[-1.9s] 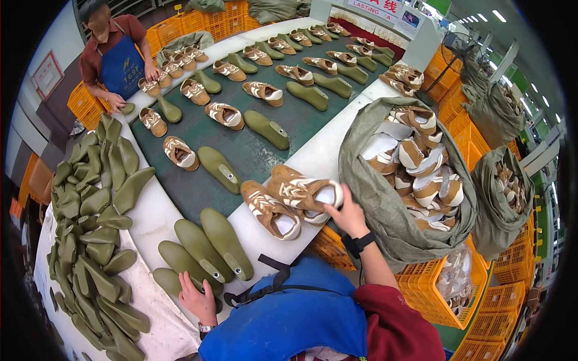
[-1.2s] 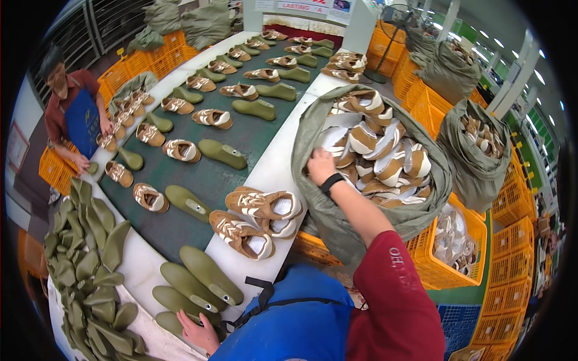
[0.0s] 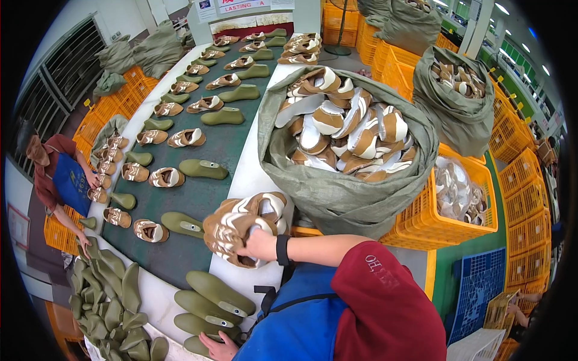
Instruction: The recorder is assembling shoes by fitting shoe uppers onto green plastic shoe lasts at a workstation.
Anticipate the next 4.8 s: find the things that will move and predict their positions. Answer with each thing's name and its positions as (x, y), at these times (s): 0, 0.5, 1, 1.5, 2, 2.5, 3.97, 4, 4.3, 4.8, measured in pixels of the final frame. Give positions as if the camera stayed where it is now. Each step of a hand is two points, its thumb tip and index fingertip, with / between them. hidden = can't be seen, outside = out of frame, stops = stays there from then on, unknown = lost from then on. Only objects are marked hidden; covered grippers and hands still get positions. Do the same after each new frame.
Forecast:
brown and white shoe upper: hidden hidden (263, 189) (216, 285) (195, 307) (195, 307) (228, 287) (228, 286) (230, 287) (199, 285)
green plastic shoe last: (220, 292) (220, 292) (220, 292) (220, 292) (211, 291) (178, 268) (171, 262) stops
green plastic shoe last: (201, 346) (196, 344) (189, 348) (185, 358) outside outside hidden hidden hidden hidden
right hand: (241, 247)/(223, 246) (352, 136)/(363, 121) (291, 179)/(294, 163) (269, 293)/(264, 296) (244, 313)/(236, 305) (195, 272)/(190, 271) (261, 296)/(260, 293) (261, 297)/(260, 294) (258, 302)/(256, 296) (223, 301)/(223, 293)

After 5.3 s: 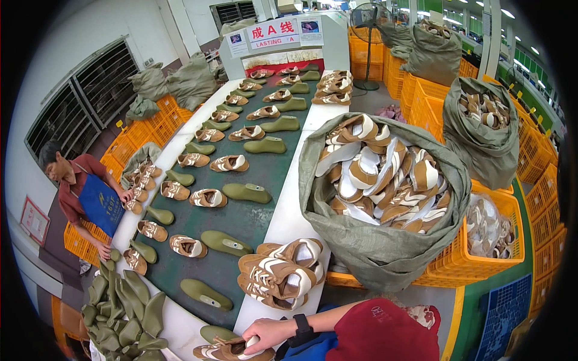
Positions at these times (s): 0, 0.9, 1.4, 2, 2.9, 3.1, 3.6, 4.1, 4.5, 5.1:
brown and white shoe upper: (233, 351) (259, 345) (237, 324) (190, 283) (185, 269) stops
green plastic shoe last: (219, 335) (219, 335) (219, 335) (219, 335) (225, 344) (225, 347) (227, 342) stops
left hand: outside outside outside outside outside outside outside/(237, 360) stops
right hand: (247, 354)/(255, 344) (259, 306)/(260, 319) (242, 293)/(240, 305) (198, 298)/(195, 296) (241, 354)/(230, 345) (243, 360)/(228, 351) outside/(234, 350) outside/(236, 354) stops

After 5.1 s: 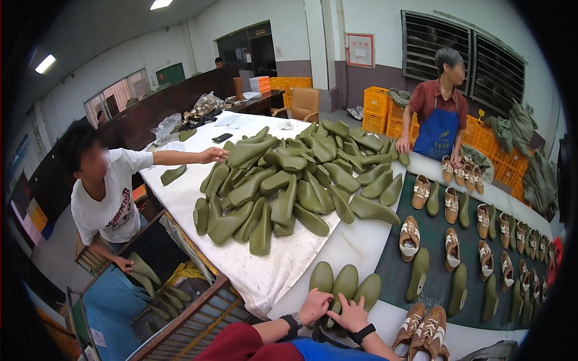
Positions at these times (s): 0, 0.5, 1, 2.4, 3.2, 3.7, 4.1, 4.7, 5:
green plastic shoe last: (366, 296) (365, 296) (370, 295) (361, 296) (356, 294) (361, 300) (365, 299) (363, 308) (363, 308)
left hand: (327, 301)/(332, 297) (327, 301)/(332, 298) (330, 301)/(335, 297) (314, 295)/(318, 292) unknown
right hand: (327, 314)/(340, 296) (326, 314)/(341, 295) (331, 313)/(346, 294) (318, 309)/(329, 292) (314, 303)/(325, 289) (319, 311)/(332, 294) (323, 312)/(335, 294) outside/(464, 346) unknown

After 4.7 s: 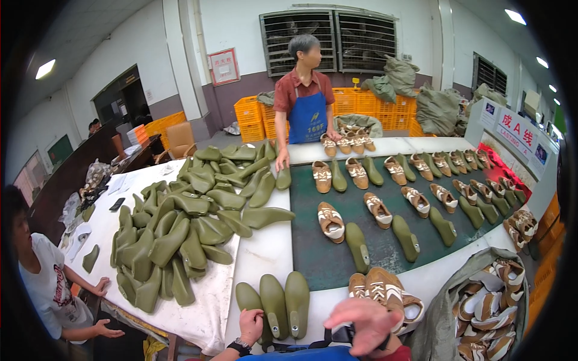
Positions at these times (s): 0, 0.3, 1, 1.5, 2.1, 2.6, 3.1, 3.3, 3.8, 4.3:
green plastic shoe last: (297, 304) (297, 304) (297, 304) (297, 304) (295, 298) (294, 298) (307, 261) (309, 256) (314, 256) (320, 260)
left hand: (259, 315)/(262, 314) (258, 315)/(261, 314) (263, 316)/(265, 313) (260, 316)/(263, 313) (258, 316)/(261, 314) (258, 316)/(261, 314) (258, 315)/(261, 314) (256, 316)/(260, 315) (262, 313)/(264, 311) (246, 311)/(242, 304)
right hand: (345, 350)/(361, 316) outside/(466, 357) outside/(358, 356) (482, 296)/(495, 275) (276, 323)/(275, 306) (285, 323)/(283, 304) (307, 273)/(308, 257) (307, 274)/(306, 258) (302, 281)/(301, 266) (259, 310)/(260, 304)

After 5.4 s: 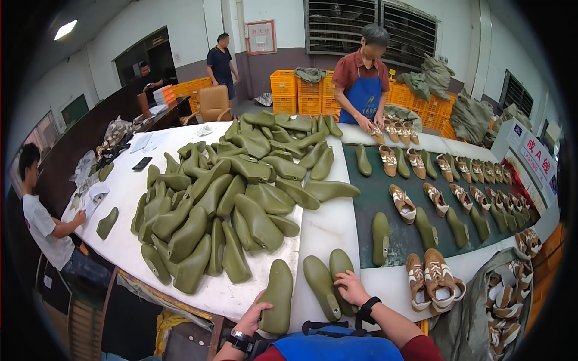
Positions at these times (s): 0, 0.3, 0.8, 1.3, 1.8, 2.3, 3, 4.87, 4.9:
brown and white shoe upper: (417, 282) (417, 282) (417, 277) (395, 270) (413, 235) (391, 180) (380, 201) stops
green plastic shoe last: (380, 238) (380, 238) (380, 238) (380, 238) (380, 238) (380, 238) (390, 233) (402, 229) (402, 229)
green plastic shoe last: (275, 296) (292, 284) (305, 275) (303, 274) (301, 276) (300, 274) (296, 277) (301, 277) (301, 276)
left hand: (270, 306)/(268, 290) (292, 296)/(283, 280) (330, 295)/(324, 281) (331, 295)/(328, 285) (332, 297)/(329, 288) (334, 299)/(331, 289) (331, 303)/(328, 293) (338, 301)/(335, 294) (339, 301)/(335, 294)
right hand: (340, 288)/(336, 285) (340, 292)/(339, 280) (414, 309)/(418, 301) (418, 283)/(412, 284) (442, 249)/(435, 247) (392, 201)/(393, 195) (385, 248)/(393, 234) (341, 296)/(344, 280) (341, 295)/(344, 280)

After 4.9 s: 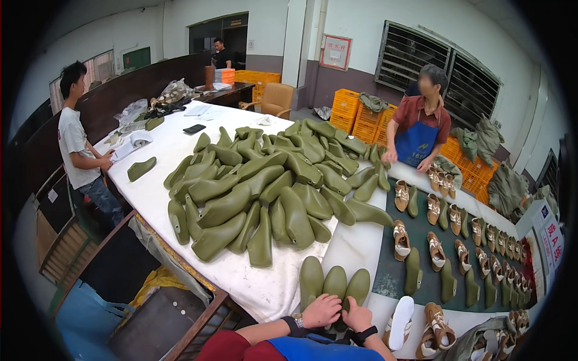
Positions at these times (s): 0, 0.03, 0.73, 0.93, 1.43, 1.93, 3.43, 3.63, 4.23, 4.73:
green plastic shoe last: (356, 292) (356, 293) (356, 291) (357, 291) (354, 296) (373, 299) (364, 289) (372, 295) stops
green plastic shoe last: (312, 282) (312, 282) (304, 280) (304, 278) (301, 278) (297, 278) (307, 286) stops
green plastic shoe last: (296, 217) (296, 217) (296, 217) (296, 217) (296, 217) (296, 217) (296, 217) (287, 219) (303, 236) (324, 272)
left hand: (339, 315)/(339, 307) (340, 315)/(339, 307) (337, 309)/(337, 298) (337, 308)/(337, 296) (334, 308)/(334, 297) (332, 305)/(333, 294) (304, 275)/(302, 265) (273, 241)/(271, 240) (289, 242)/(285, 243) (306, 290)/(293, 288)
right hand: (342, 312)/(350, 298) (342, 311)/(350, 298) (339, 309)/(346, 298) (342, 308)/(347, 297) (337, 314)/(344, 303) (382, 298)/(379, 293) (347, 309)/(349, 300) (353, 313)/(356, 303) stops

